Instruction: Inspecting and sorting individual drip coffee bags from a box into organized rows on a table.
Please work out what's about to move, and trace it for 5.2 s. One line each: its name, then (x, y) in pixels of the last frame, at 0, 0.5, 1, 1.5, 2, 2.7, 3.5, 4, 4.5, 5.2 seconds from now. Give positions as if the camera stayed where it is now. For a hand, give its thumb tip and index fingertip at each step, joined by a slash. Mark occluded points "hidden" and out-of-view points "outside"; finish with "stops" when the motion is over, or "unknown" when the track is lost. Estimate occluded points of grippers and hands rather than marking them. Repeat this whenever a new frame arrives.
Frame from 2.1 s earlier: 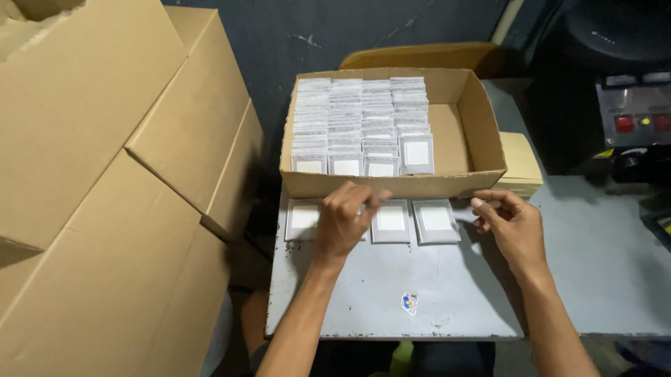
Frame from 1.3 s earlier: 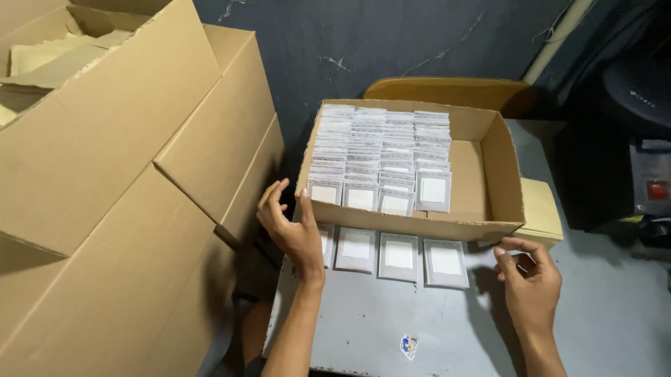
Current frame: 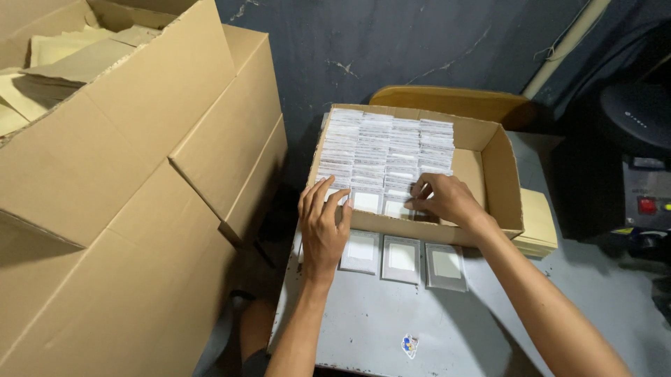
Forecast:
white drip coffee bag in clear sachet: hidden hidden hidden (413, 188) (396, 247) (420, 242) (414, 256) (415, 258) (425, 236) (421, 246)
left hand: (350, 201)/(348, 192) (350, 203)/(348, 194) (349, 203)/(349, 196) (351, 204)/(350, 199) (386, 233)/(388, 237) (419, 253)/(396, 254) (410, 238)/(399, 248) (410, 234)/(403, 250) (425, 248)/(398, 254) (419, 241)/(396, 262)
right hand: (411, 209)/(412, 198) (412, 215)/(415, 203) (414, 209)/(415, 200) (426, 175)/(431, 168) (421, 235)/(424, 230) (415, 258)/(423, 249) (422, 255)/(427, 254) (427, 244)/(423, 251) (422, 246)/(425, 241) (443, 230)/(427, 240)

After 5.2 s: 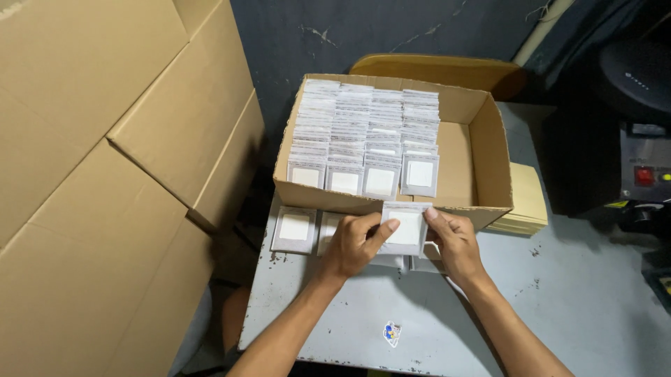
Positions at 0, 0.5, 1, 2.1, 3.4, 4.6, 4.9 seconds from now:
white drip coffee bag in clear sachet: (404, 227) (421, 210) (404, 246) (401, 244) (399, 218) (406, 227) (405, 225)
left hand: (400, 223)/(376, 246) (403, 230)/(388, 245) (392, 223)/(387, 239) (404, 242)/(399, 237) (397, 246)/(387, 236) (395, 251)/(385, 249) (393, 251)/(382, 250)
right hand: (427, 209)/(410, 222) (406, 231)/(416, 212) (407, 239)/(405, 228) (412, 228)/(419, 203) (413, 230)/(415, 232) stops

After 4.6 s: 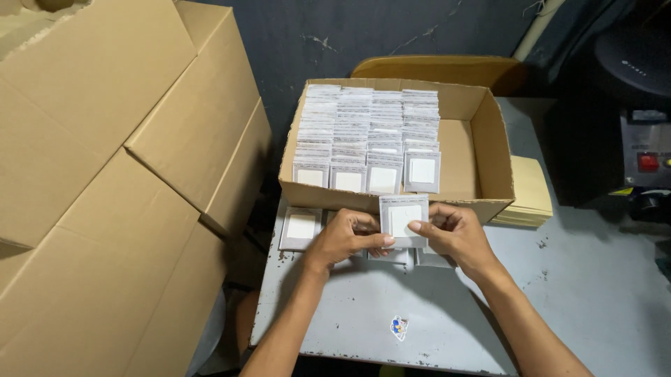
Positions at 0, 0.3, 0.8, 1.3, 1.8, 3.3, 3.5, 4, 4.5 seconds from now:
white drip coffee bag in clear sachet: (405, 220) (404, 218) (413, 213) (436, 200) (394, 223) (298, 229) stops
left hand: (394, 243)/(385, 242) (393, 243)/(382, 243) (389, 233)/(386, 230) (371, 223)/(375, 219) (272, 240)/(279, 231) (264, 243)/(269, 232) stops
right hand: (411, 227)/(414, 226) (413, 224)/(416, 224) (418, 221)/(419, 217) (449, 212)/(450, 197) (411, 240)/(408, 218) (305, 234)/(305, 215) (305, 238)/(304, 217) (308, 241)/(305, 223) (311, 233)/(307, 221)

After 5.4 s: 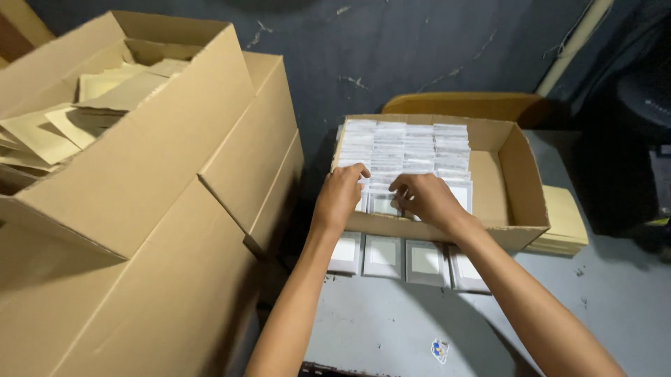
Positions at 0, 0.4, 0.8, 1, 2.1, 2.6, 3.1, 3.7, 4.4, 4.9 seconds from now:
white drip coffee bag in clear sachet: (384, 205) (384, 205) (386, 208) (386, 208) (429, 232) (447, 239) (455, 224) (444, 213) (449, 218) (447, 220)
left hand: (361, 187)/(369, 179) (357, 190)/(368, 186) (355, 191)/(368, 187) (356, 191)/(370, 184) (422, 214)/(418, 221) (439, 216)/(442, 223) (449, 228)/(441, 220) (440, 222)/(428, 211) (445, 224)/(439, 221) (433, 219)/(434, 226)
right hand: (402, 204)/(395, 191) (401, 207)/(395, 195) (399, 204)/(395, 198) (398, 204)/(393, 199) (447, 224)/(449, 206) (461, 222)/(469, 198) (465, 225)/(477, 193) (452, 226)/(455, 210) (457, 223)/(460, 207) (451, 225)/(451, 210)

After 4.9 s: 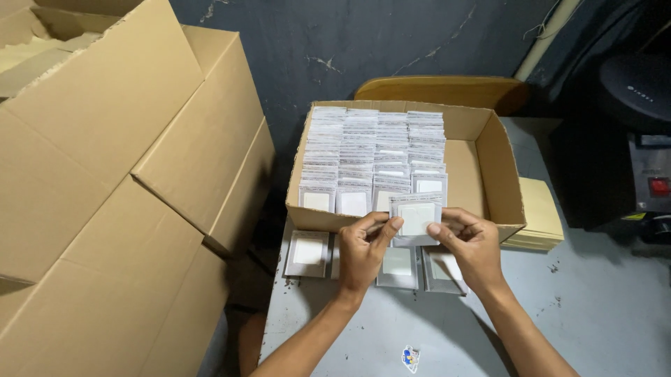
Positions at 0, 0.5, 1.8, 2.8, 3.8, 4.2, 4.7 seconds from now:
white drip coffee bag in clear sachet: (417, 219) (415, 216) (409, 215) (414, 221) (420, 217) (430, 254) (432, 227)
left hand: (399, 221)/(401, 229) (411, 227)/(401, 218) (395, 213)/(391, 219) (395, 214)/(395, 227) (412, 225)/(405, 223) (424, 247)/(428, 240) (385, 211)/(408, 217)
right hand: (420, 227)/(420, 210) (419, 228)/(428, 208) (420, 228)/(419, 228) (429, 222)/(422, 225) (438, 219)/(432, 211) (434, 253)/(419, 203) (444, 225)/(460, 194)

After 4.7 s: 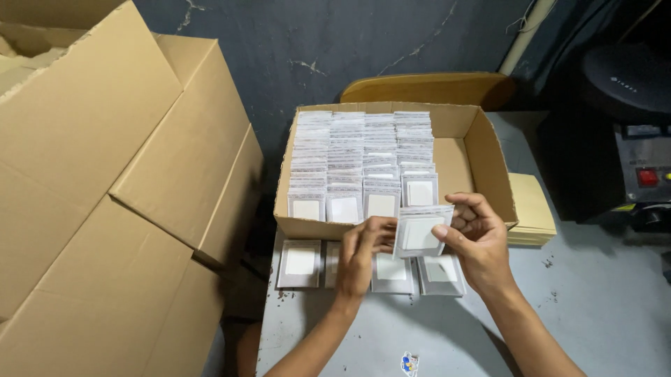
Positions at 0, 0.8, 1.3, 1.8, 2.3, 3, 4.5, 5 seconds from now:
white drip coffee bag in clear sachet: (423, 231) (406, 214) (403, 225) (407, 252) (407, 249) (418, 229) (414, 218) (421, 244)
left hand: (373, 218)/(398, 222) (401, 237)/(379, 210) (390, 224)/(388, 221) (402, 233)/(396, 244) (398, 229)/(395, 246) (415, 247)/(408, 235) (395, 228)/(395, 236) (400, 238)/(409, 242)
right hand: (435, 229)/(449, 196) (423, 230)/(435, 199) (421, 235)/(431, 201) (415, 233)/(416, 230) (418, 231)/(416, 235) (424, 228)/(428, 230) (418, 233)/(417, 224) (430, 252)/(417, 196)

